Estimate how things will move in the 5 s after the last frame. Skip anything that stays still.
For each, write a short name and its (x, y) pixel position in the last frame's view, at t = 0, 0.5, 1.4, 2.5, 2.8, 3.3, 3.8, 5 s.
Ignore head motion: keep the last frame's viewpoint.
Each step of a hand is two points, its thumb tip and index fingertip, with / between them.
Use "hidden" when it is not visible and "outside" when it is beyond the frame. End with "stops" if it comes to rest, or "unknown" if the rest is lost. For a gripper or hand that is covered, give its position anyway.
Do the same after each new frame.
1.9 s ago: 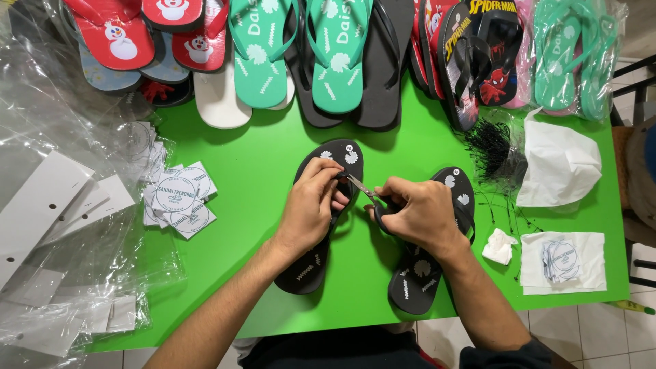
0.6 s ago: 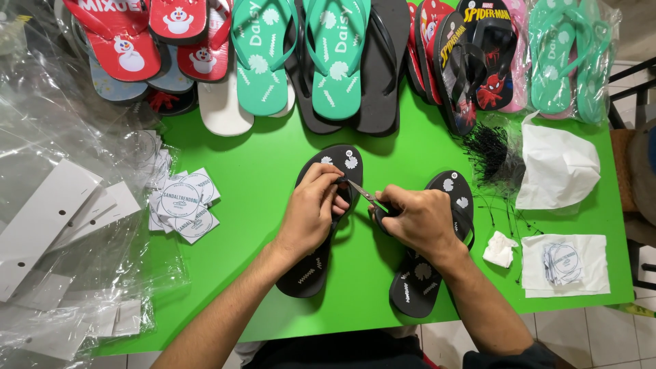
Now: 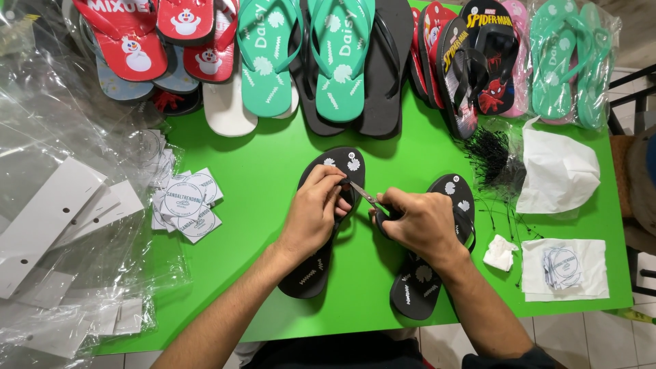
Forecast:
right hand: (393, 219)/(385, 206) (392, 220)/(386, 204) (389, 218)/(387, 205) (391, 219)/(388, 208) (390, 219)/(386, 207) (389, 221)/(383, 204) (391, 219)/(385, 204) (378, 209)/(388, 203)

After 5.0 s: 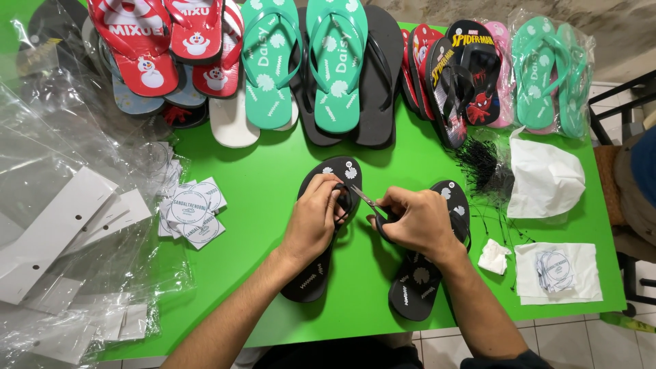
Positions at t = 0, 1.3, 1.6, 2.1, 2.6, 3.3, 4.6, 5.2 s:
left hand: (334, 188)/(344, 194) (344, 191)/(342, 174) (340, 189)/(346, 185) (335, 187)/(344, 188) stops
right hand: (374, 215)/(383, 208) (373, 217)/(380, 209) (370, 216)/(377, 209) (369, 222)/(378, 209) (383, 224)/(383, 211) (379, 223)/(380, 213) (373, 221)/(383, 213) (384, 224)/(380, 210)

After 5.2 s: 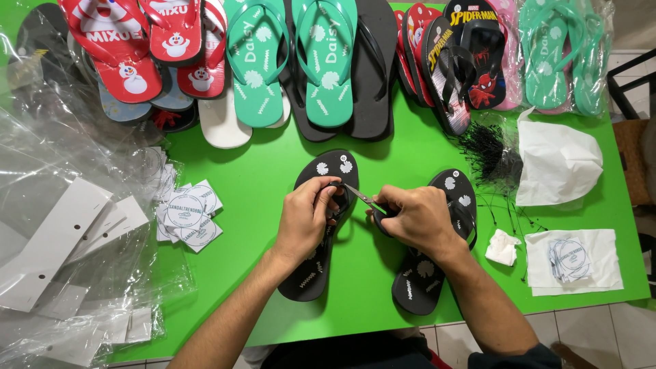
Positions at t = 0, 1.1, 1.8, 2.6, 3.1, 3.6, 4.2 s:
right hand: (387, 216)/(381, 202) (375, 214)/(383, 203) (381, 217)/(382, 203) (371, 217)/(378, 205) (372, 218)/(381, 204) (373, 218)/(380, 206) (367, 216)/(376, 204)

